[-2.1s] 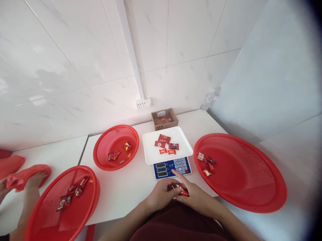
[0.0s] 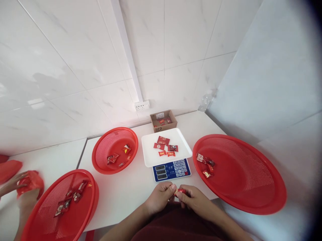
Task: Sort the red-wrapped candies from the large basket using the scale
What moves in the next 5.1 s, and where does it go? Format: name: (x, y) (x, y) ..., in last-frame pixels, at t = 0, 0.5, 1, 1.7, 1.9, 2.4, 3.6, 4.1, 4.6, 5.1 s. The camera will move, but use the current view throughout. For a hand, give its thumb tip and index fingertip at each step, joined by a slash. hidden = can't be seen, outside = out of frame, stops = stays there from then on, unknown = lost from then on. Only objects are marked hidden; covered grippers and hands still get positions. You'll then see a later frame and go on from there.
small red and white candy: (180, 192) (177, 189) (174, 188) (178, 192) (177, 192) (177, 193) (174, 194) (178, 174) (169, 147) (168, 147)
left hand: (176, 184)/(174, 197) (171, 177)/(173, 188) (179, 192)/(174, 186) (181, 189)/(177, 185) (180, 188)/(177, 188) (179, 190)/(177, 190) (175, 187)/(174, 186) (164, 166)/(163, 168) (158, 178)/(158, 179) (158, 177)/(158, 177)
right hand: (175, 191)/(181, 202) (175, 191)/(179, 199) (177, 185)/(180, 193) (179, 187)/(183, 198) (178, 186)/(183, 196) (176, 188)/(179, 195) (174, 186)/(179, 195) (181, 171)/(181, 178) (172, 146)/(170, 144) (177, 150)/(174, 146)

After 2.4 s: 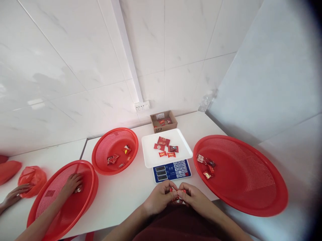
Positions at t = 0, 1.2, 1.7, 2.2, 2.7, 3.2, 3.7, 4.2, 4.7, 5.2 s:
small red and white candy: (178, 194) (174, 195) (179, 175) (170, 148) stops
dark red candy packet: (174, 149) (174, 149) (174, 149) (174, 148) (175, 148) (217, 154) (223, 163) (230, 173) stops
dark red candy packet: (211, 163) (211, 163) (211, 163) (211, 163) (211, 163) (211, 163) (211, 163) (211, 163) (213, 161) (194, 151)
left hand: (180, 192)/(178, 191) (176, 189)/(175, 188) (165, 167)/(164, 169) (159, 179)/(158, 180) (159, 178)/(158, 178) (157, 173)/(157, 174) (162, 172)/(161, 173) stops
right hand: (176, 190)/(180, 197) (175, 188)/(180, 197) (182, 172)/(181, 180) (172, 147)/(171, 145) (177, 151)/(174, 147) (216, 156)/(215, 152) (212, 164)/(211, 164) (212, 169)/(210, 169) (215, 163)/(210, 161) unknown

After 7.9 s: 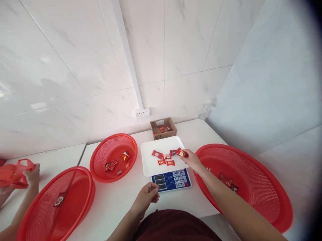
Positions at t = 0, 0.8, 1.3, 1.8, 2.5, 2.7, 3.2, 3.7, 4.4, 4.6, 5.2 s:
red and gold candy: (182, 153) (163, 148) stops
red and white patterned packet: (202, 168) (202, 168) (202, 168) (202, 168) (206, 170) (215, 171) (215, 174) (216, 177) (204, 175) (198, 181) (175, 202)
left hand: (159, 188)/(159, 189) (153, 188)/(153, 190) (156, 188)/(155, 192) (158, 188)/(156, 192) (158, 190)/(157, 193) (159, 190)/(158, 193) (161, 189)/(159, 193) (159, 191)/(158, 194) (161, 191)/(159, 194) (168, 194)/(168, 192) (172, 198)/(169, 203)
right hand: (179, 155)/(180, 151) (188, 156)/(186, 152) unknown

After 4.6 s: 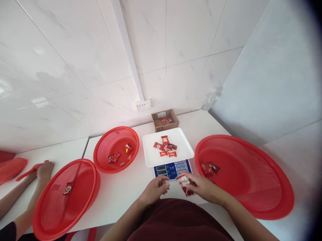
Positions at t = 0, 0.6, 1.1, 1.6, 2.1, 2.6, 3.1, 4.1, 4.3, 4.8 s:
red and white patterned packet: (200, 171) (177, 192) (165, 177) (160, 173) (161, 174) (160, 175) (160, 176) (161, 180) (165, 179) (179, 176)
left hand: (170, 184)/(170, 182) (174, 187)/(171, 191) (162, 173)/(166, 180) (157, 170)/(159, 175) (158, 171)/(159, 176) (157, 173)/(158, 177) (157, 172)/(159, 178) (161, 176)/(158, 176) (164, 175)/(162, 175) (151, 174)/(148, 168)

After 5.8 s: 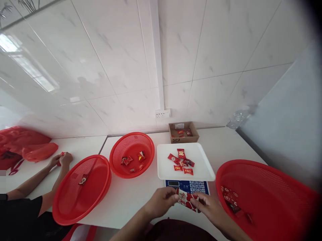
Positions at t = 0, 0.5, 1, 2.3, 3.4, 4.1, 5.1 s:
red and white patterned packet: (187, 199) (185, 201) (186, 201) (183, 205) (185, 197) (256, 199) (246, 201)
left hand: (176, 193)/(177, 196) (184, 195)/(188, 204) (185, 195)/(190, 209) (181, 197)/(185, 208) (185, 192)/(184, 200) (175, 189)/(175, 192) (134, 169)/(136, 170)
right hand: (189, 197)/(190, 204) (187, 195)/(192, 209) (189, 195)/(190, 210) (189, 196)/(185, 219) (190, 197)/(190, 208) (260, 202)/(256, 208) (227, 199)/(223, 196)

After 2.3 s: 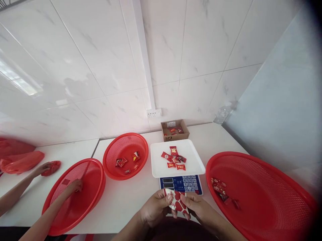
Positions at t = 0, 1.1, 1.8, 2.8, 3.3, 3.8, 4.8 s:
red and white patterned packet: (176, 200) (178, 192) (240, 186) (232, 189) stops
red plastic mesh basket: (125, 156) (125, 156) (125, 156) (125, 153) (126, 193) (73, 195) (73, 195)
red plastic mesh basket: (73, 196) (73, 196) (73, 196) (73, 196) (74, 189) (80, 179) (115, 150)
left hand: (173, 193)/(178, 202) (177, 187)/(177, 195) (169, 186)/(169, 189) (128, 171)/(130, 171) (101, 187)/(90, 189) (106, 180)/(106, 178) (114, 166)/(112, 163)
right hand: (180, 191)/(178, 213) (182, 191)/(183, 202) (243, 188)/(240, 194) (216, 190)/(213, 187) stops

